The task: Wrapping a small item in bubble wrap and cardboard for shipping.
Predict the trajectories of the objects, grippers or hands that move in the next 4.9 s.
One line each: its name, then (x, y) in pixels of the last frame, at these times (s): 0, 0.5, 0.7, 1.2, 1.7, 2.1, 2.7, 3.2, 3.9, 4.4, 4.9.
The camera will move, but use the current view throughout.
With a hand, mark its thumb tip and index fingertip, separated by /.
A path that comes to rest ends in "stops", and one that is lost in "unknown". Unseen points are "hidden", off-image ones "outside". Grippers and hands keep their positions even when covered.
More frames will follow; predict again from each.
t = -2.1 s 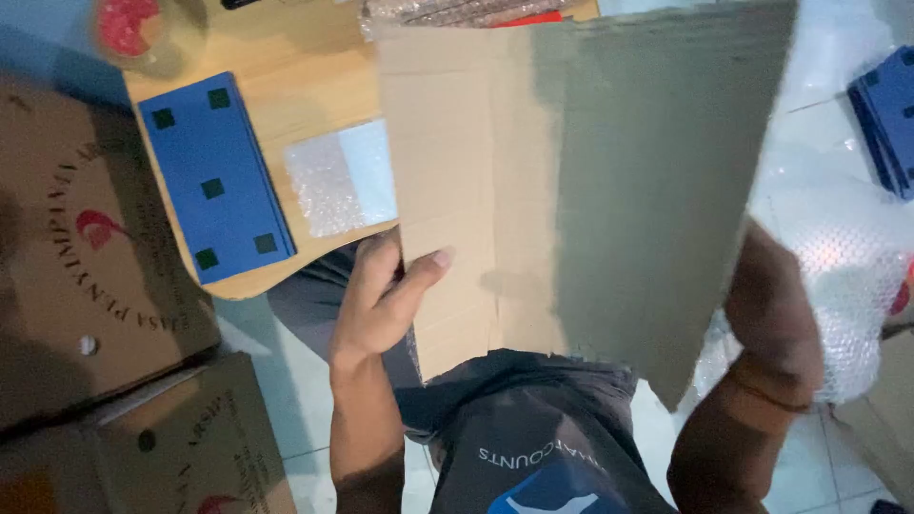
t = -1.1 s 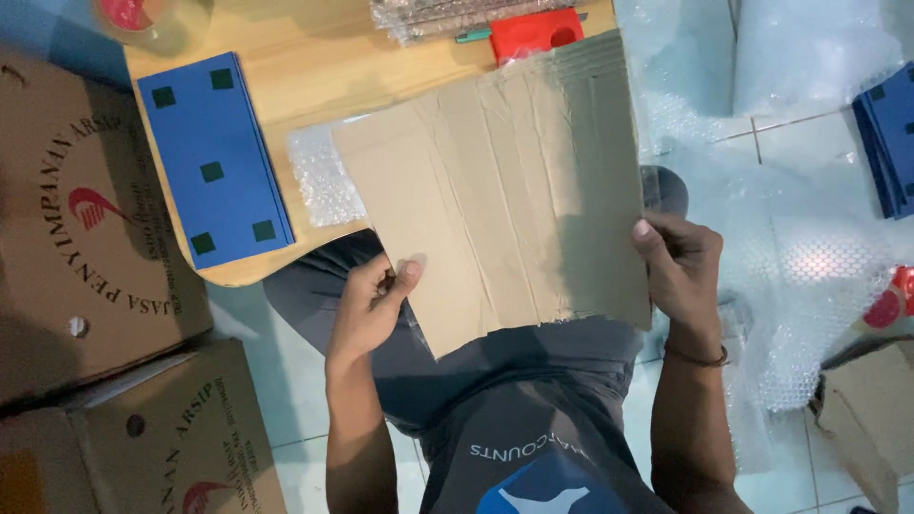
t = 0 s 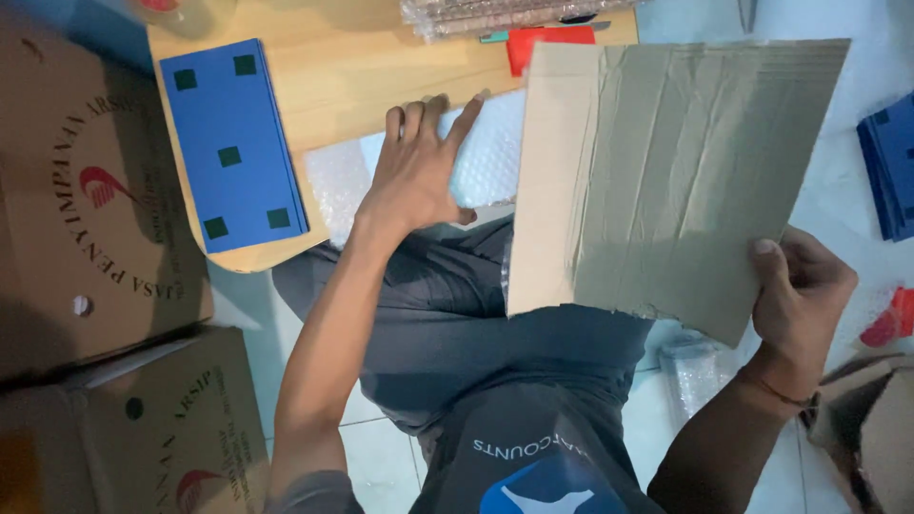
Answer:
brown creased cardboard sheet: (660, 183) (706, 171) (723, 155) (588, 120) (521, 89) (592, 89) (475, 174) (424, 180) (413, 116) stops
bubble-wrapped flat pale item: (457, 160) (424, 168) (422, 173) (428, 181) (409, 197) (296, 246) (183, 273) (156, 241) (407, 202) (410, 180) (409, 173)
left hand: (468, 218)/(475, 94) (438, 227)/(451, 124) (432, 232)/(457, 134) (440, 237)/(473, 145) (422, 242)/(445, 167) (345, 299)/(326, 209) (228, 355)/(123, 266) (202, 318)/(95, 235) (409, 266)/(432, 178) (423, 244)/(440, 163) (423, 229)/(434, 156)
right hand: (767, 245)/(766, 227) (802, 239)/(802, 218) (816, 227)/(802, 219) (653, 108)/(637, 106) (597, 55)/(594, 62) (732, 61)/(720, 65) (558, 93)/(547, 79) (443, 84)/(437, 77) (430, 52)/(416, 42) (430, 61)/(422, 54) (462, 272)/(446, 171)

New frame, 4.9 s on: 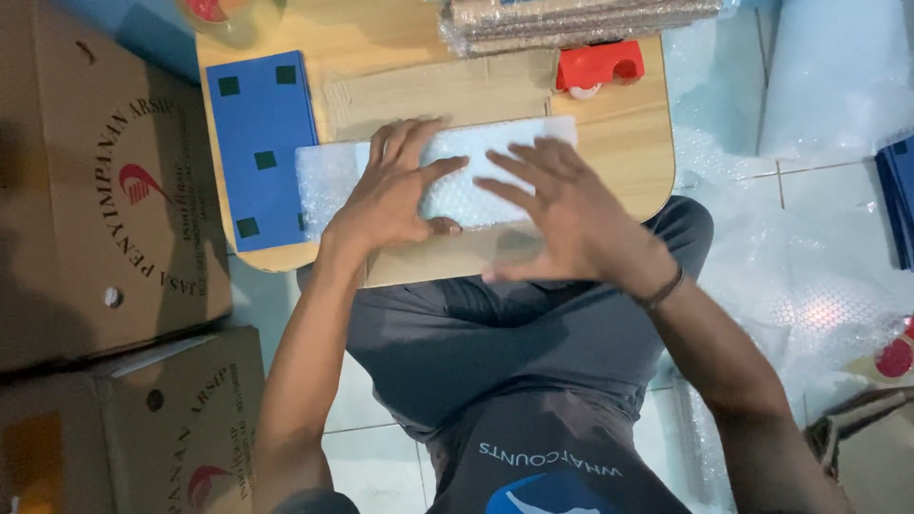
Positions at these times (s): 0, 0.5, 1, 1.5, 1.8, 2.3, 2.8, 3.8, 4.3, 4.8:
brown creased cardboard sheet: (443, 121) (445, 105) (436, 108) (444, 169) stops
bubble-wrapped flat pale item: (440, 180) (437, 144) stops
left hand: (447, 235)/(463, 164) (447, 287)/(433, 228) (411, 233)/(412, 232) (409, 193)/(403, 165) (413, 194)/(408, 144) (410, 193)/(403, 59) (416, 193)/(404, 115) (424, 178)/(412, 136) (419, 177)/(413, 137) (422, 192)/(424, 123)
right hand: (490, 279)/(480, 180) (509, 262)/(498, 208) (487, 221)/(510, 208) (480, 180)/(494, 150) (488, 183)/(487, 128) (488, 177)/(471, 64) (483, 178)/(479, 107) (478, 171)/(483, 129) (461, 167)/(467, 112) (430, 200)/(453, 114)

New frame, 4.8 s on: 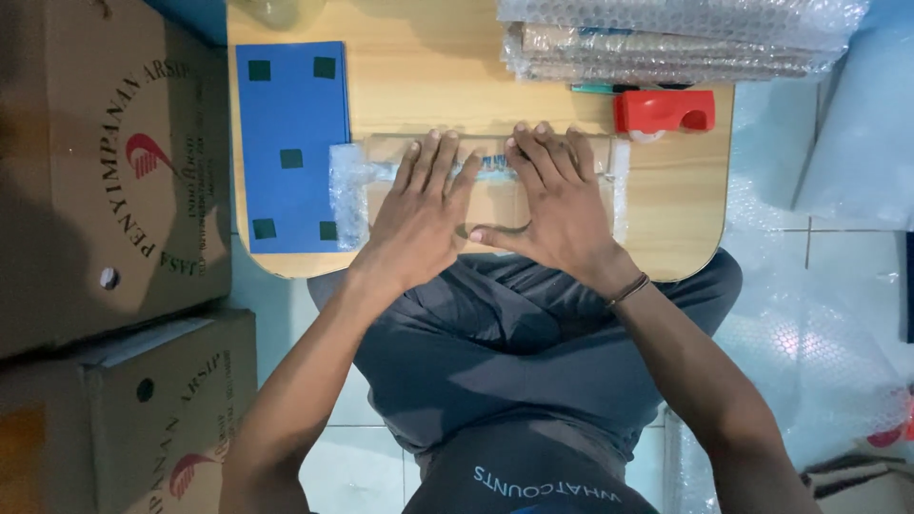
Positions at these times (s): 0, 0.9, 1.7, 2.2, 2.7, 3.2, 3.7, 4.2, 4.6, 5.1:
brown creased cardboard sheet: (490, 194) (492, 193) (490, 198) (495, 197) (490, 196) (484, 196) (485, 193) (486, 201) (503, 206) (510, 202)
left hand: (458, 219)/(473, 148) (495, 275)/(480, 149) (454, 245)/(482, 151) (459, 239)/(488, 170) (472, 259)/(459, 169) (460, 254)/(413, 177) (448, 248)/(445, 163) (464, 271)/(448, 169) (537, 194)/(538, 140) (507, 193)/(489, 126)
right hand: (468, 234)/(508, 144) (482, 248)/(508, 145) (490, 245)/(511, 160) (486, 250)/(505, 156) (481, 250)/(508, 154) (487, 251)/(509, 154) (475, 263)/(510, 154) (476, 264)/(513, 159) (476, 261)/(522, 171) (489, 242)/(525, 152)

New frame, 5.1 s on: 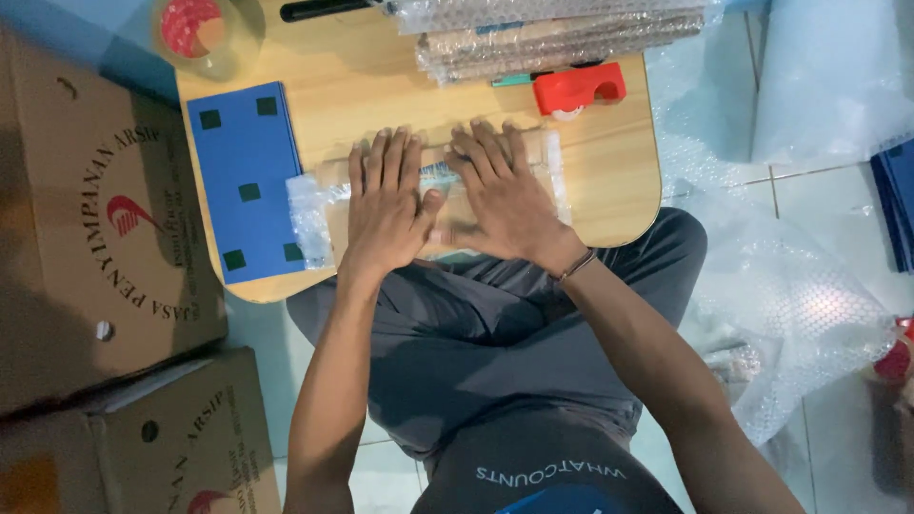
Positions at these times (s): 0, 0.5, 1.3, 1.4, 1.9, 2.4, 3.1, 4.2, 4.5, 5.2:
red tape dispenser: (580, 89) (580, 89) (579, 94) (577, 105) (576, 106) (574, 118) (568, 124) (588, 128) (587, 133) (589, 140)
left hand: (441, 189)/(415, 134) (444, 189)/(409, 139) (447, 188)/(407, 140) (447, 189)/(408, 140) (448, 192)/(409, 144) (448, 192)/(409, 143) (448, 191)/(409, 142) (560, 160)/(598, 110) (566, 162)/(596, 107) (560, 160)/(578, 89)
right hand: (431, 235)/(450, 150) (610, 106)/(649, 67) (608, 120)/(621, 114) (614, 123)/(621, 119) (615, 121)/(625, 113) (615, 130)/(635, 114) (603, 139)/(612, 134) (609, 155)/(608, 153) (615, 153)/(613, 167) (610, 179)/(593, 187)

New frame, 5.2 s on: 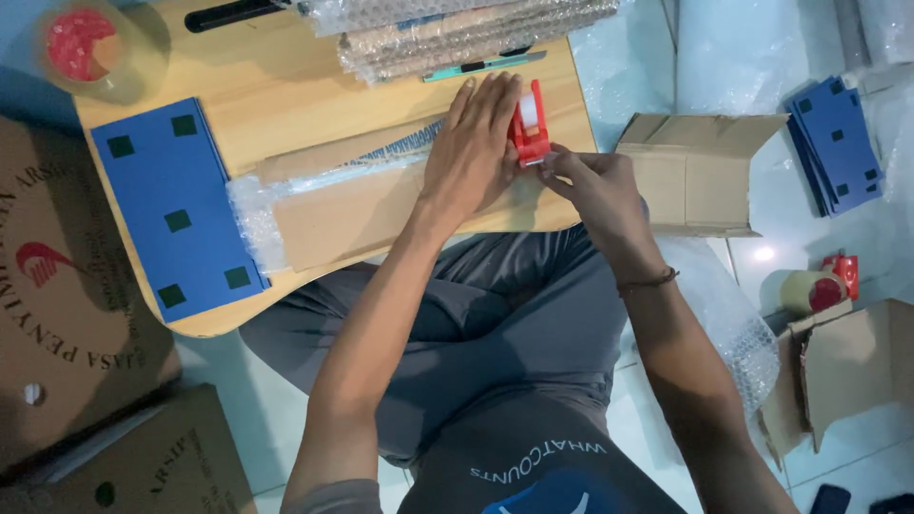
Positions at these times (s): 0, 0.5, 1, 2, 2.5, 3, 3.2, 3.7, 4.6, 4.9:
red tape dispenser: (530, 124) (530, 127) (542, 126) (529, 138) (525, 139) (523, 134) (521, 135) (523, 137) (491, 124) (516, 129)
strip of clear tape: hidden hidden hidden (562, 179) (574, 182) (579, 177) (574, 177) (576, 183) (611, 216) (636, 220)
left hand: (506, 148)/(512, 75) (506, 144)/(509, 79) (524, 163)/(521, 79) (536, 164)/(519, 89) (527, 166)/(518, 91) (531, 162)/(516, 92) (531, 163)/(515, 94) (529, 163)/(517, 93) (484, 139)/(486, 86) (520, 149)/(510, 81)
right hand: (555, 160)/(541, 169) (552, 176)/(536, 174) (568, 175)/(551, 169) (582, 187)/(566, 193) (598, 192)/(587, 206) (599, 184)/(581, 201) (586, 185)/(592, 212) (592, 203)/(607, 229) (625, 214)/(635, 226) (663, 224)/(646, 239)

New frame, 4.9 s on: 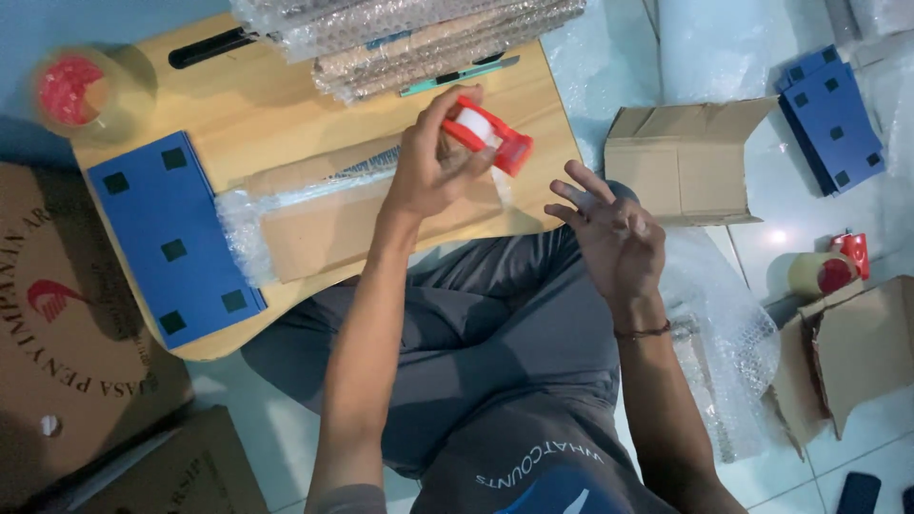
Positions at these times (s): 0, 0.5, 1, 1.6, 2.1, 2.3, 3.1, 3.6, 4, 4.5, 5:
brown creased cardboard sheet: (368, 204) (368, 204) (368, 204) (368, 204) (368, 204) (368, 204) (368, 204) (368, 204) (368, 204) (368, 204) (348, 193)
red tape dispenser: (486, 136) (532, 133) stops
strip of clear tape: (607, 217) (631, 233) (593, 254) (567, 274) (536, 270) (528, 276) (435, 269) (383, 203) (375, 175) (380, 169) (367, 173)
left hand: (491, 155)/(474, 90) (531, 148)/(526, 77) (543, 213)/(574, 209) (528, 235)/(536, 201) (436, 229)/(443, 204) (471, 264)/(500, 252) (403, 237)/(409, 242) (352, 175)/(355, 181) (356, 142)/(356, 143) (366, 137)/(342, 130) (362, 141)/(373, 138)
right hand: (633, 219)/(619, 234) (645, 231)/(630, 249) (637, 278)/(596, 280) (593, 309)/(566, 291) (549, 290)/(556, 300) (565, 291)/(559, 300) (458, 284)/(464, 287) (408, 232)/(407, 245) (386, 206)/(389, 222) (389, 200)/(392, 220) (369, 207)/(373, 178)

